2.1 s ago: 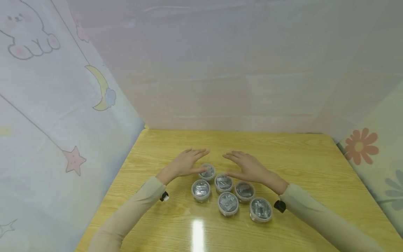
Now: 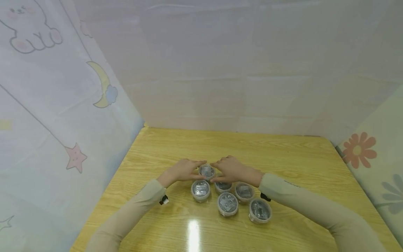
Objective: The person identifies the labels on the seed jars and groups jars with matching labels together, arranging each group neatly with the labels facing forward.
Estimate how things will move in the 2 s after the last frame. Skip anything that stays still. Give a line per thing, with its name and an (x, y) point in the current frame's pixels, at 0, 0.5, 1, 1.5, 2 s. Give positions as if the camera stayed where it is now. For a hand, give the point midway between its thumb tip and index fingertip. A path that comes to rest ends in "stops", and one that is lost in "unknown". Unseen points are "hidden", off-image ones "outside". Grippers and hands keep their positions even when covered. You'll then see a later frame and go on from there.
right hand: (215, 174) (213, 173) (212, 169) (212, 167) (212, 164)

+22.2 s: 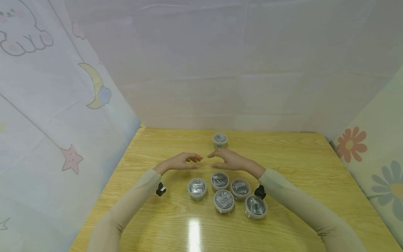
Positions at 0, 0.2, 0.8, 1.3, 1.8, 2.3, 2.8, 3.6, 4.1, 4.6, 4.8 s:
left hand: (204, 164) (204, 165) (203, 170) (203, 174) (202, 176) (202, 179) (202, 182) (201, 186) (201, 189) (201, 186) (201, 184)
right hand: (214, 163) (214, 164) (212, 169) (211, 173) (210, 178) (208, 183) (207, 185) (207, 187) (207, 187) (207, 184) (206, 182)

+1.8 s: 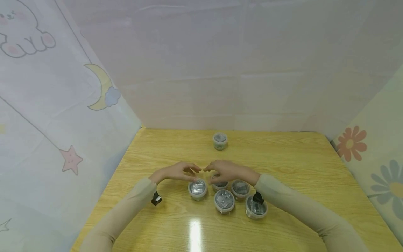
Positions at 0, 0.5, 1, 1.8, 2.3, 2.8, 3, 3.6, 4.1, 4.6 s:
small lidded seed jar with silver packet: (198, 189) (198, 189) (198, 189) (198, 189) (198, 189) (197, 186) (198, 184) (199, 177) (201, 173) (203, 170)
left hand: (202, 176) (203, 179) (202, 182) (201, 186) (201, 189) (201, 186) (201, 184) (203, 178) (205, 173) (207, 171)
right hand: (210, 178) (209, 183) (208, 185) (207, 187) (207, 187) (207, 184) (206, 182) (207, 176) (207, 171) (209, 169)

